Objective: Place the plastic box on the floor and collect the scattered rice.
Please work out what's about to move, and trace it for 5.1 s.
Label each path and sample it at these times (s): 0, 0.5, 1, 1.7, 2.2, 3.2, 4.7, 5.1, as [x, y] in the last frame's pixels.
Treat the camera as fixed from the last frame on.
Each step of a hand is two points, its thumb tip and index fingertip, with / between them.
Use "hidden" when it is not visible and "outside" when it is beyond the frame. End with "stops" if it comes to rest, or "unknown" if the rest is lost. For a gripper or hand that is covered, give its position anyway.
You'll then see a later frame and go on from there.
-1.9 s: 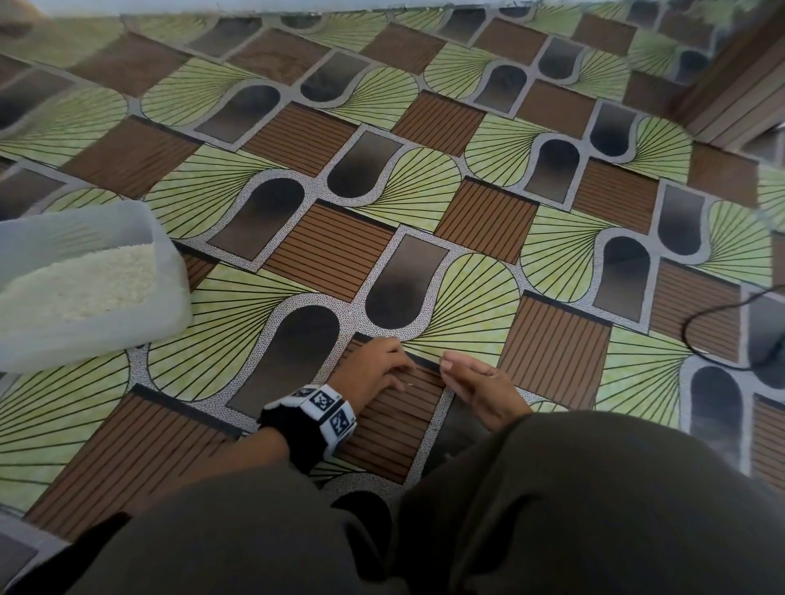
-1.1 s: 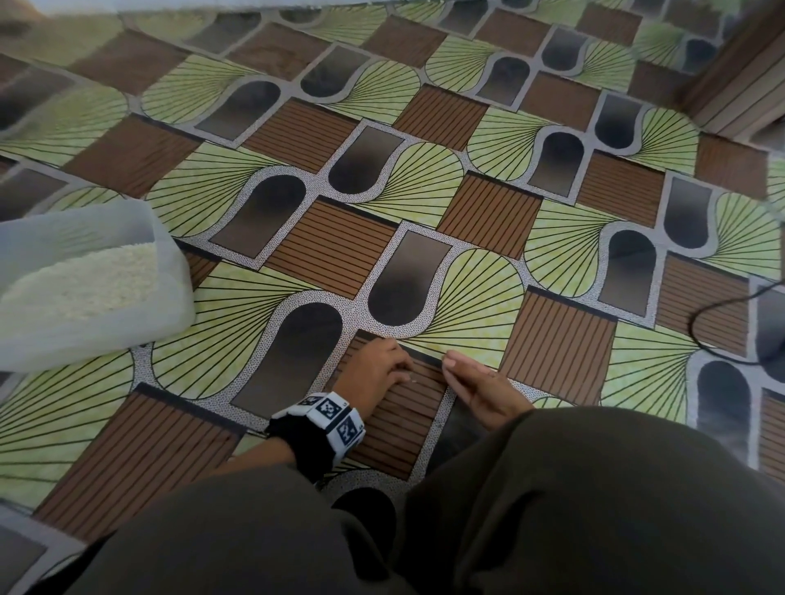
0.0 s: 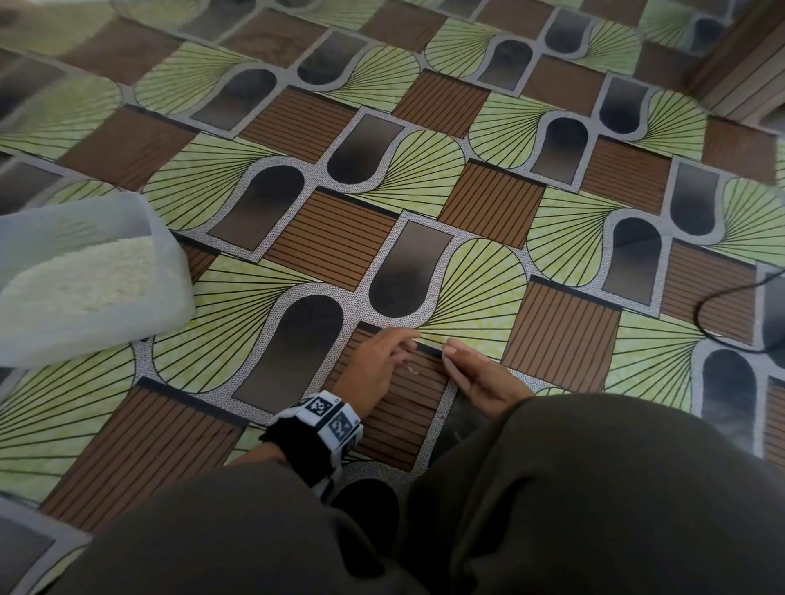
left hand: [400, 351]/[417, 333] [416, 369]/[418, 360] [388, 351]/[388, 353] outside/[2, 241] [28, 278]/[34, 270] [398, 400]/[392, 365] [377, 376]/[366, 338] [378, 384]/[367, 340]
right hand: [446, 348]/[446, 340] [450, 347]/[450, 339] [444, 339]/[441, 329] [51, 229]/[49, 219] [97, 239]/[65, 253] [436, 375]/[447, 349] [402, 363]/[402, 366] [398, 364]/[412, 369]

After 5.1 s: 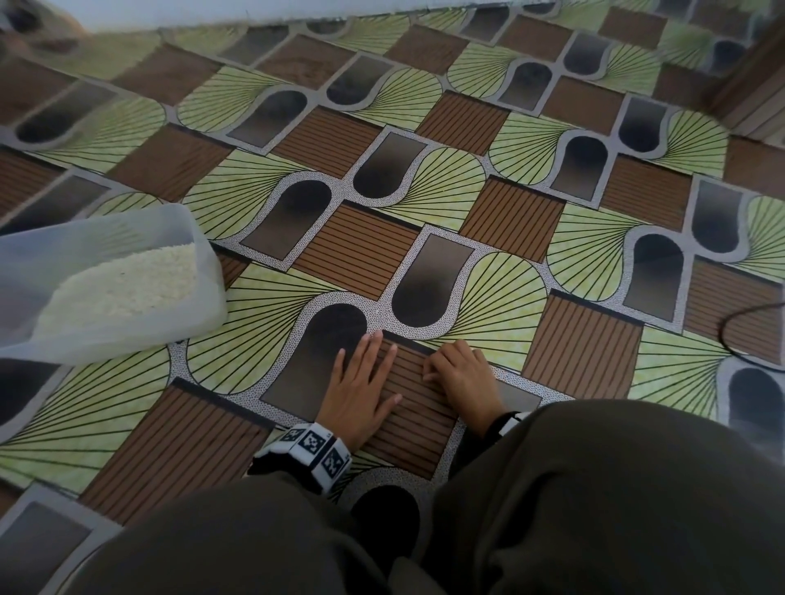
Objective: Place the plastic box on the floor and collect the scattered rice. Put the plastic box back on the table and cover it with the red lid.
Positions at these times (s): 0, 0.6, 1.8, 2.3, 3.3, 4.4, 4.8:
translucent plastic box of rice: [108, 285] [108, 285] [109, 287] [107, 289] [86, 250] hidden hidden
left hand: [400, 392]/[389, 349] [396, 395]/[389, 355] [26, 278]/[8, 245] [11, 268]/outside outside unknown
right hand: [420, 373]/[432, 379] [439, 381]/[438, 378] [157, 264]/[154, 238] [156, 244]/[146, 217] [160, 174]/[150, 154] unknown

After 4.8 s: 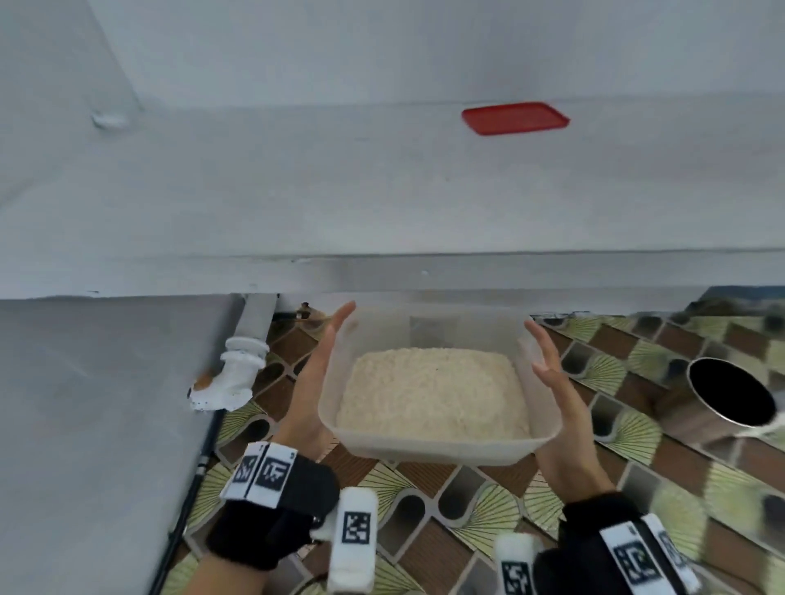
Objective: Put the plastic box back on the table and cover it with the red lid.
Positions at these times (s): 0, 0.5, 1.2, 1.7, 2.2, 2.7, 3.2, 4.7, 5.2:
translucent plastic box of rice: [438, 384] [483, 293] [453, 183] [470, 147] [457, 143] [454, 158] stops
red plastic lid: [515, 118] [515, 118] [515, 118] [515, 118] [515, 118] [515, 118] [514, 117] [499, 43] [455, 49]
left hand: [335, 330]/[360, 310] [353, 199]/[397, 189] [358, 87]/[383, 83] [403, 79]/[420, 76] [405, 83]/[403, 72] [437, 24]/[442, 21] [497, 49]/[485, 60] [489, 25]/[481, 10] outside
right hand: [535, 368]/[528, 319] [667, 210]/[627, 173] [548, 101]/[532, 89] [539, 60]/[530, 51] [512, 67]/[508, 59] [511, 63]/[512, 44] [530, 80]/[532, 76] [523, 13]/[536, 0] outside

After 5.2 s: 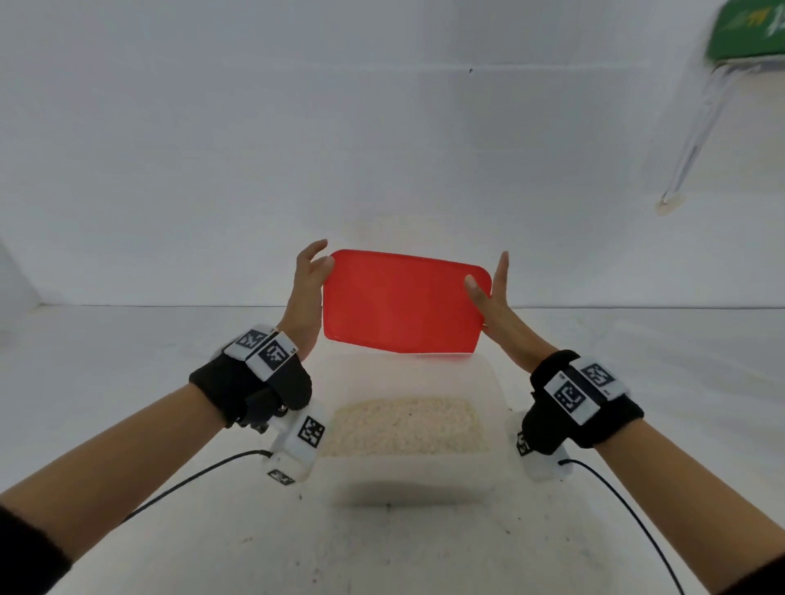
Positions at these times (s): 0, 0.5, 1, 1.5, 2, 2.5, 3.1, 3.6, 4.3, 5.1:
translucent plastic box of rice: [402, 429] [402, 429] [402, 429] [402, 429] [402, 429] [402, 429] [402, 429] [402, 429] [404, 354] [402, 328]
red plastic lid: [405, 302] [410, 362] [411, 395] [410, 394] [407, 397] [398, 400] [402, 402] [406, 402] [405, 320] [403, 295]
left hand: [333, 256]/[333, 238] [337, 348]/[317, 338] [337, 386]/[322, 354] [345, 369]/[335, 336] [343, 379]/[328, 344] [344, 383]/[337, 344] [358, 391]/[357, 351] [383, 424]/[391, 367] [389, 318]/[381, 290] [387, 294]/[380, 271]
right hand: [463, 273]/[506, 241] [488, 366]/[504, 312] [487, 372]/[499, 342] [451, 376]/[476, 342] [445, 380]/[464, 344] [434, 387]/[440, 349] [424, 395]/[420, 358] [423, 394]/[417, 366] [423, 312]/[418, 296] [422, 289]/[416, 274]

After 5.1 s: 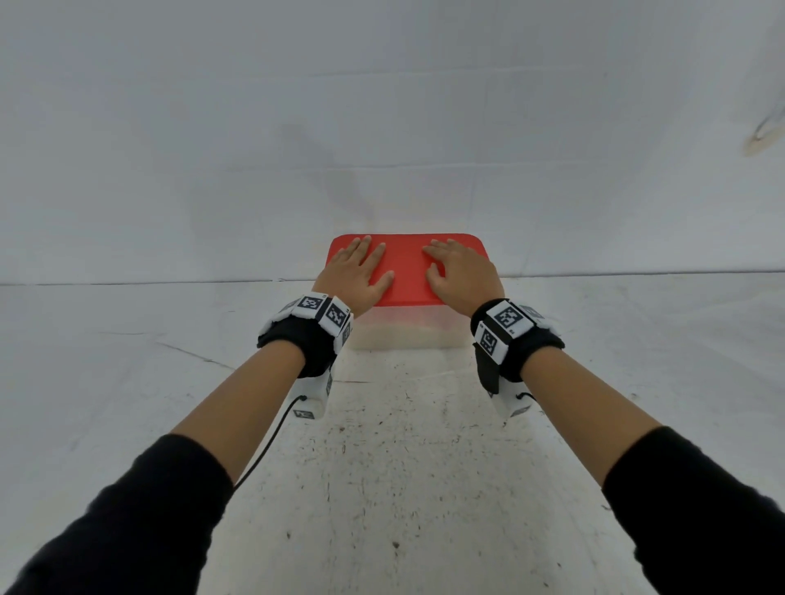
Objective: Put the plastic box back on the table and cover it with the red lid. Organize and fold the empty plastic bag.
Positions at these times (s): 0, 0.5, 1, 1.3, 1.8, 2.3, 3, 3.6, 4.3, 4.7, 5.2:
clear plastic bag: hidden hidden hidden [762, 441] [762, 441] [762, 441] [703, 373] [503, 344] [450, 360] [435, 444] [439, 460]
left hand: [389, 270]/[380, 239] [384, 279]/[386, 257] [547, 355]/[562, 326] [755, 385]/[773, 355] outside [735, 420]/[708, 366] [677, 330]/[716, 305] [405, 326]/[424, 299] [304, 257]/[313, 268] [342, 370]/[331, 350] [387, 515]/[401, 446]
right hand: [433, 263]/[425, 243] [441, 295]/[441, 265] [639, 373]/[629, 341] outside outside outside outside/[765, 315] [612, 342]/[620, 275] [584, 299]/[576, 268] [520, 396]/[524, 342] [496, 513]/[468, 441]

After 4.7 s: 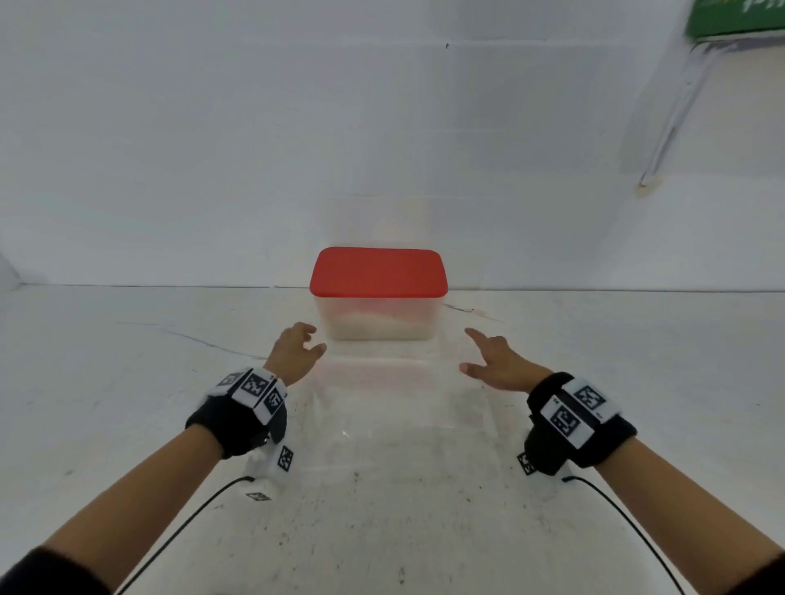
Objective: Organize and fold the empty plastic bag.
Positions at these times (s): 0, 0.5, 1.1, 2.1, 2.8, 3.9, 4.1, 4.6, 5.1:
clear plastic bag: [395, 411] [396, 417] [407, 417] [398, 419] [401, 424] [467, 370] [503, 369] [526, 316] [509, 331]
left hand: [322, 347]/[315, 333] [351, 452]/[365, 402] [338, 430]/[342, 408] [386, 393]/[390, 364] [376, 408]/[365, 375] [407, 330]/[413, 299] [438, 333]/[442, 298] [473, 287]/[482, 269] [504, 335]/[483, 309]
right hand: [459, 366]/[467, 329] [436, 452]/[420, 403] [469, 428]/[454, 419] [413, 409]/[409, 372] [456, 433]/[460, 385] [535, 373]/[522, 343] [571, 349]/[559, 330] [592, 303]/[570, 289] [525, 333]/[528, 310]

